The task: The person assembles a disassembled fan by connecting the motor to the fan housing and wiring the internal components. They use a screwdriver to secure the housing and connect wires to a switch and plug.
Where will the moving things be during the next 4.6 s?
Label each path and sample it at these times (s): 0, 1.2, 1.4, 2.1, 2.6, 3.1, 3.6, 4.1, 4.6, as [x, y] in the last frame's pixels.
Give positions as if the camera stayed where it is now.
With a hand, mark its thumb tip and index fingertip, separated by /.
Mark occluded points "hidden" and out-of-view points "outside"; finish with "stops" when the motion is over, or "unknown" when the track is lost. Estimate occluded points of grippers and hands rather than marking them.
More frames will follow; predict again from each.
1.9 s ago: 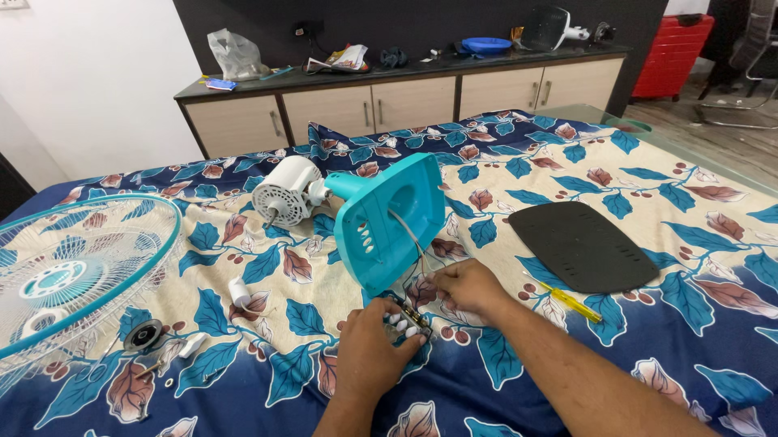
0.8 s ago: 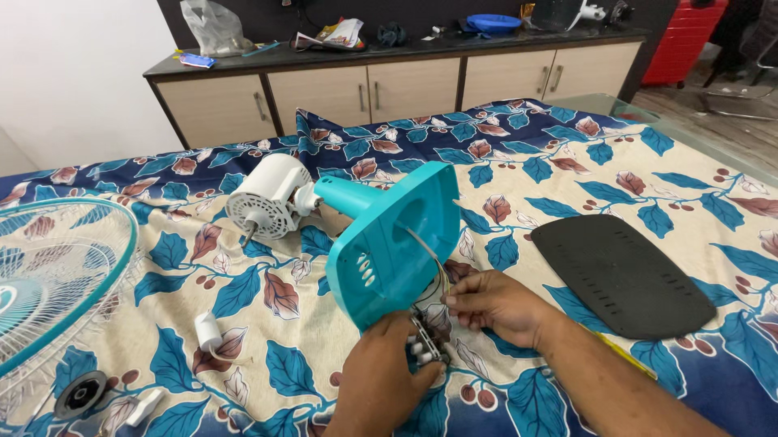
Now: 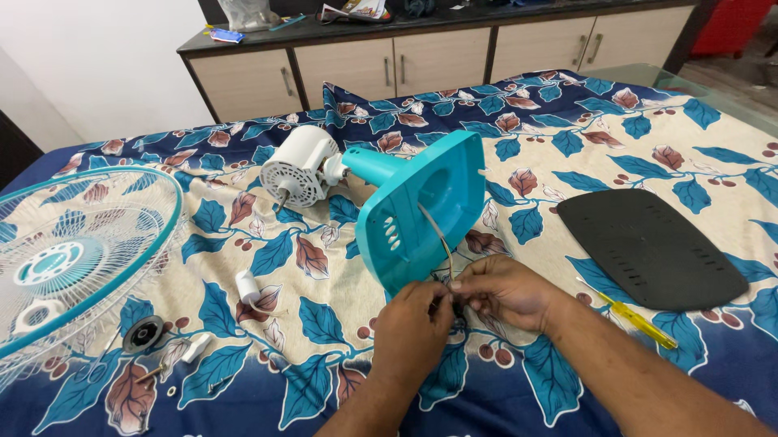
push-button switch assembly: [456, 318] [455, 311] [450, 302] [448, 310] [456, 325] [468, 332] [469, 332] [466, 332] [462, 327]
bundle of thin fan wires: [447, 251] [448, 255] [451, 249] [456, 251] [454, 255] [452, 261] stops
left hand: [447, 298]/[444, 292] [447, 297]/[442, 295] [453, 300]/[431, 276] [459, 340]/[429, 292] [455, 325]/[438, 300] [455, 307]/[446, 308] [450, 304]/[446, 310] [456, 307]/[450, 308] [444, 299]/[436, 317]
right hand: [456, 284]/[458, 291] [455, 290]/[453, 284] [461, 282]/[457, 278] [467, 286]/[466, 281] [465, 291]/[462, 288] [462, 297]/[457, 292] stops

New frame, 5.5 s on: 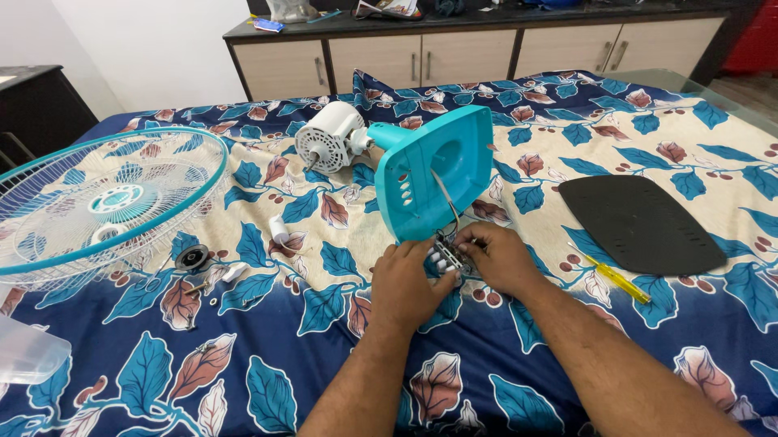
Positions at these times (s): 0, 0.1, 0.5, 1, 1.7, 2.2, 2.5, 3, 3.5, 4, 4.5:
right hand: [461, 247]/[459, 244] [461, 247]/[459, 244] [461, 246]/[459, 243] [461, 247]/[458, 243] [462, 249]/[456, 242] [467, 246]/[460, 239] [462, 243]/[458, 238] [466, 248]/[458, 242] [457, 254]/[450, 238] [464, 243]/[460, 242] [467, 238]/[470, 231]

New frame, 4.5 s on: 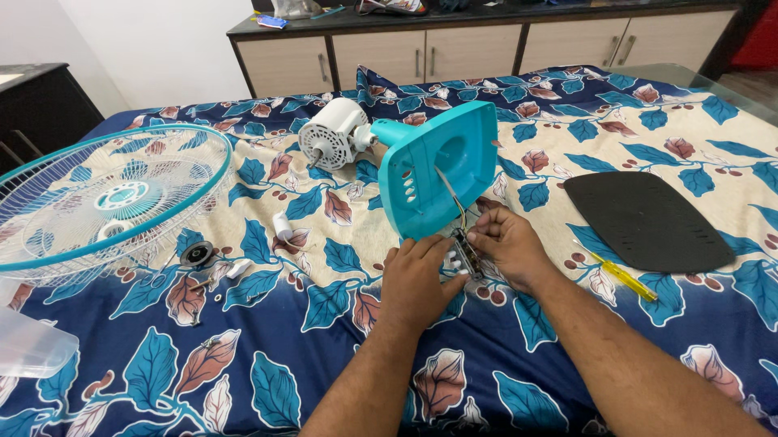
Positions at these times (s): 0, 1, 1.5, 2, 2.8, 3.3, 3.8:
push-button switch assembly: [461, 254] [455, 255] [456, 255] [455, 256] [458, 255] [446, 255] [445, 258]

